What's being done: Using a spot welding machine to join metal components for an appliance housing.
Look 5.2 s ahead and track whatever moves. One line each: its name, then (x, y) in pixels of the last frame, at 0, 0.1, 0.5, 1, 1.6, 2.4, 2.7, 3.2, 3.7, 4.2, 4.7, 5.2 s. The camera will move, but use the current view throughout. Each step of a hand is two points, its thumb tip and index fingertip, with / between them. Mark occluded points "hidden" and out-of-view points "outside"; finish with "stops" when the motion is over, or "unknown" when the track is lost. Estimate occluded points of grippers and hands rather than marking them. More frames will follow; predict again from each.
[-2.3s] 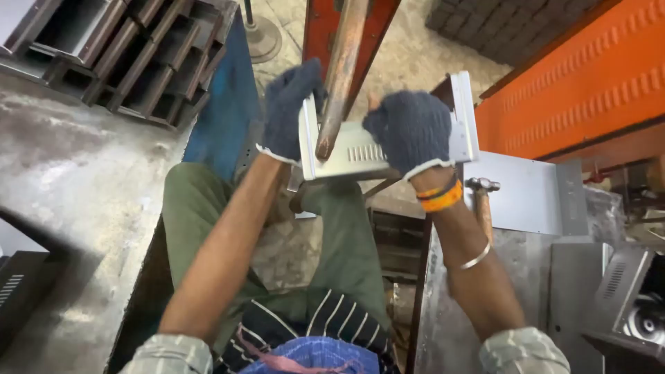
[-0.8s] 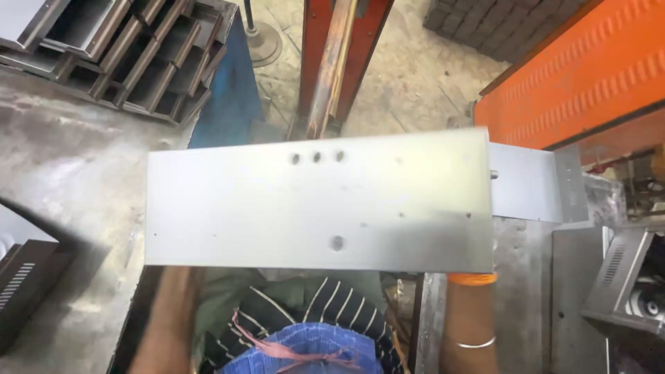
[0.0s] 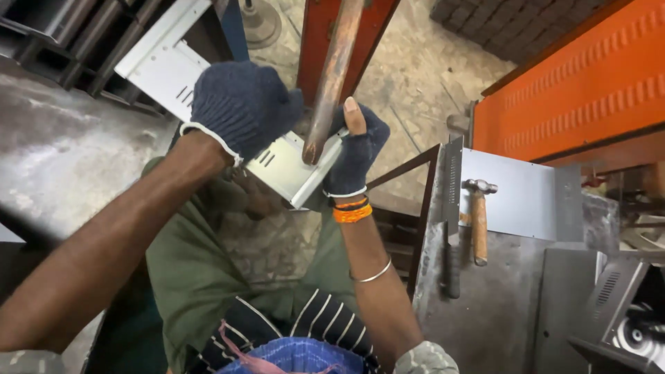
assembled vented sheet-metal housing: (231, 109) (231, 109) (235, 103) (255, 88) (274, 71) (240, 192) (329, 286) outside outside outside outside (487, 344)
left hand: (298, 102)/(268, 113) (299, 96)/(271, 105) (302, 84)/(273, 95) (319, 77)/(292, 84) (335, 74)/(309, 71) (298, 159)/(266, 179) (396, 260)/(355, 276) outside outside/(492, 352) (457, 367)/(454, 355) (454, 329)/(450, 323) (361, 215)/(363, 210)
right hand: (353, 102)/(344, 134) (353, 101)/(344, 130) (354, 103)/(350, 128) (372, 92)/(353, 115) (379, 90)/(364, 107) (393, 150)/(359, 143) (454, 213)/(443, 250) outside outside (468, 354)/(477, 371) (488, 321)/(497, 333) (369, 222)/(375, 223)

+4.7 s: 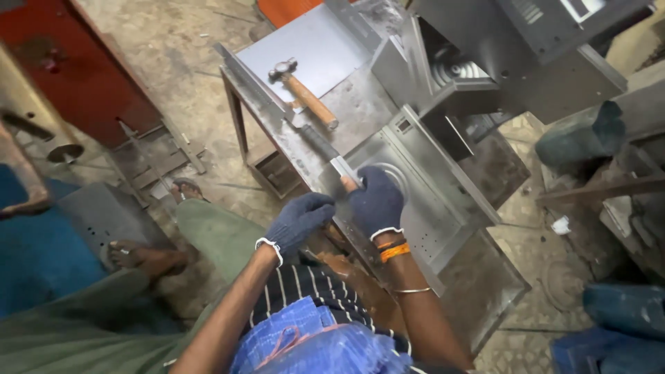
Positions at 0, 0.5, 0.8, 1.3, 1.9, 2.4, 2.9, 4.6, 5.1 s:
assembled vented sheet-metal housing: (416, 192) (250, 221) stops
U-shaped metal panel with embossed rings: outside outside outside outside outside (149, 267) (21, 158) outside outside
left hand: (329, 209)/(332, 206) (170, 213)/(173, 206) outside outside outside outside outside outside unknown
right hand: (341, 179)/(357, 179) (157, 217)/(168, 211) outside/(20, 373) outside outside (68, 246)/(52, 264) (188, 123)/(166, 127) (52, 274)/(61, 241) (38, 280)/(47, 249)

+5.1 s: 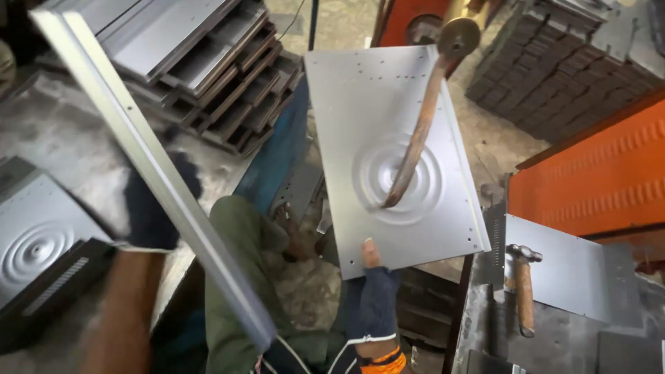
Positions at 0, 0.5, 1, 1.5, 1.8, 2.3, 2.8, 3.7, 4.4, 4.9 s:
U-shaped metal panel with embossed rings: (393, 161) (385, 162) (389, 163) (395, 171) (395, 166) (391, 160) (403, 148) (449, 123) (377, 150) (404, 162)
narrow flanged metal side panel: (238, 102) (248, 154) (257, 199) (305, 196) (310, 173) (312, 160) (324, 149) (368, 128) (322, 197) (373, 234)
right hand: (369, 243)/(378, 226) (363, 252)/(365, 236) (364, 247)/(373, 231) (366, 243)/(378, 226) (367, 246)/(379, 229) (365, 249)/(374, 237) (407, 235)/(420, 210) (434, 205)/(449, 186) (449, 232)/(450, 212) (497, 232)/(482, 216)

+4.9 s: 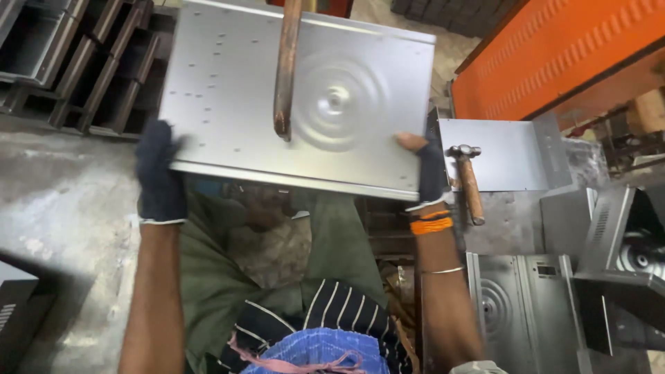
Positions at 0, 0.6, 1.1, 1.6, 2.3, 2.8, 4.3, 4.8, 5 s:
U-shaped metal panel with embossed rings: (299, 99) (371, 92) (373, 82) (388, 87) (354, 77) (328, 76) (214, 79) (347, 103) (343, 120)
narrow flanged metal side panel: (294, 182) (364, 173) (367, 166) (384, 167) (353, 161) (324, 164) (202, 165) (328, 185) (262, 169)
left hand: (164, 140)/(165, 129) (249, 117)/(241, 93) (256, 120)/(244, 93) (319, 172)/(262, 95) (286, 168)/(225, 100) (257, 175)/(212, 116) (118, 159)/(66, 98) (201, 153)/(207, 134) (235, 137)/(233, 125)
right hand: (403, 138)/(390, 128) (475, 125)/(459, 112) (476, 120)/(461, 99) (488, 118)/(472, 98) (471, 112)/(459, 102) (439, 107)/(424, 104) (327, 114)/(326, 90) (430, 156)/(429, 141) (390, 171)/(389, 155)

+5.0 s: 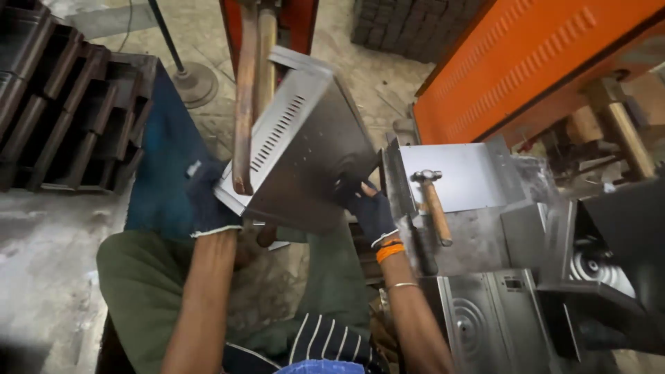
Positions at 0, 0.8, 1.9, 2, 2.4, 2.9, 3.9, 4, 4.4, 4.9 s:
U-shaped metal panel with embossed rings: (306, 145) (308, 162) (312, 162) (310, 160) (307, 162) (307, 159) (298, 142) (298, 136) (302, 133) (304, 152)
narrow flanged metal side panel: (231, 199) (236, 193) (241, 193) (238, 190) (239, 192) (237, 190) (220, 164) (222, 160) (226, 158) (234, 188)
left hand: (200, 171)/(198, 159) (229, 133)/(228, 126) (227, 132)/(234, 135) (232, 134)/(235, 131) (237, 138)/(239, 129) (229, 132)/(234, 133) (207, 104)/(219, 112) (209, 103)/(217, 109) (216, 113)/(220, 124) (219, 136)/(223, 143)
right hand: (358, 190)/(356, 173) (273, 135)/(302, 150) (281, 137)/(305, 152) (279, 133)/(305, 150) (279, 156)/(295, 157) (273, 147)/(293, 152) (256, 113)/(283, 128) (255, 105)/(284, 122) (261, 122)/(286, 132) (262, 138)/(288, 149)

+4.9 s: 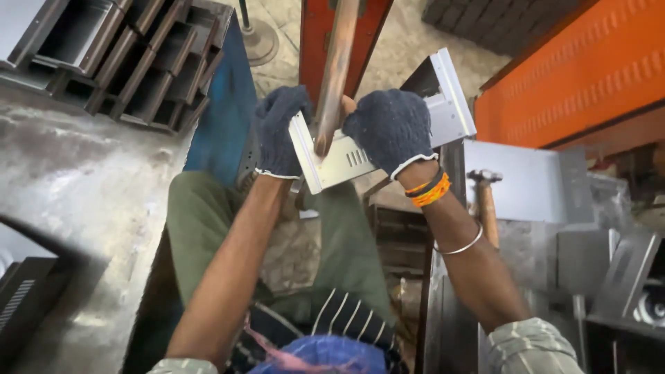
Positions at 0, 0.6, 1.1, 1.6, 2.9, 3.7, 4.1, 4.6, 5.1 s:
U-shaped metal panel with embossed rings: (382, 133) (337, 255) (268, 204) (252, 117) (271, 93) (283, 92) (274, 116) (266, 116) (267, 114)
narrow flanged metal side panel: (304, 156) (326, 196) (347, 234) (336, 167) (346, 142) (349, 152) (345, 172) (342, 162) (341, 163)
left hand: (300, 101)/(302, 109) (202, 227)/(226, 224) (315, 177)/(290, 194) (310, 101)/(283, 113) (327, 81)/(306, 80) (334, 90)/(309, 89) (321, 109)/(302, 113) (321, 99)/(293, 110) (322, 96)/(297, 105)
right hand: (344, 110)/(366, 126) (443, 226)/(413, 233) (420, 185)/(397, 164) (363, 101)/(356, 131) (377, 88)/(359, 110) (382, 103)/(366, 123) (381, 120)/(363, 139) (370, 107)/(358, 129) (370, 112)/(361, 128)

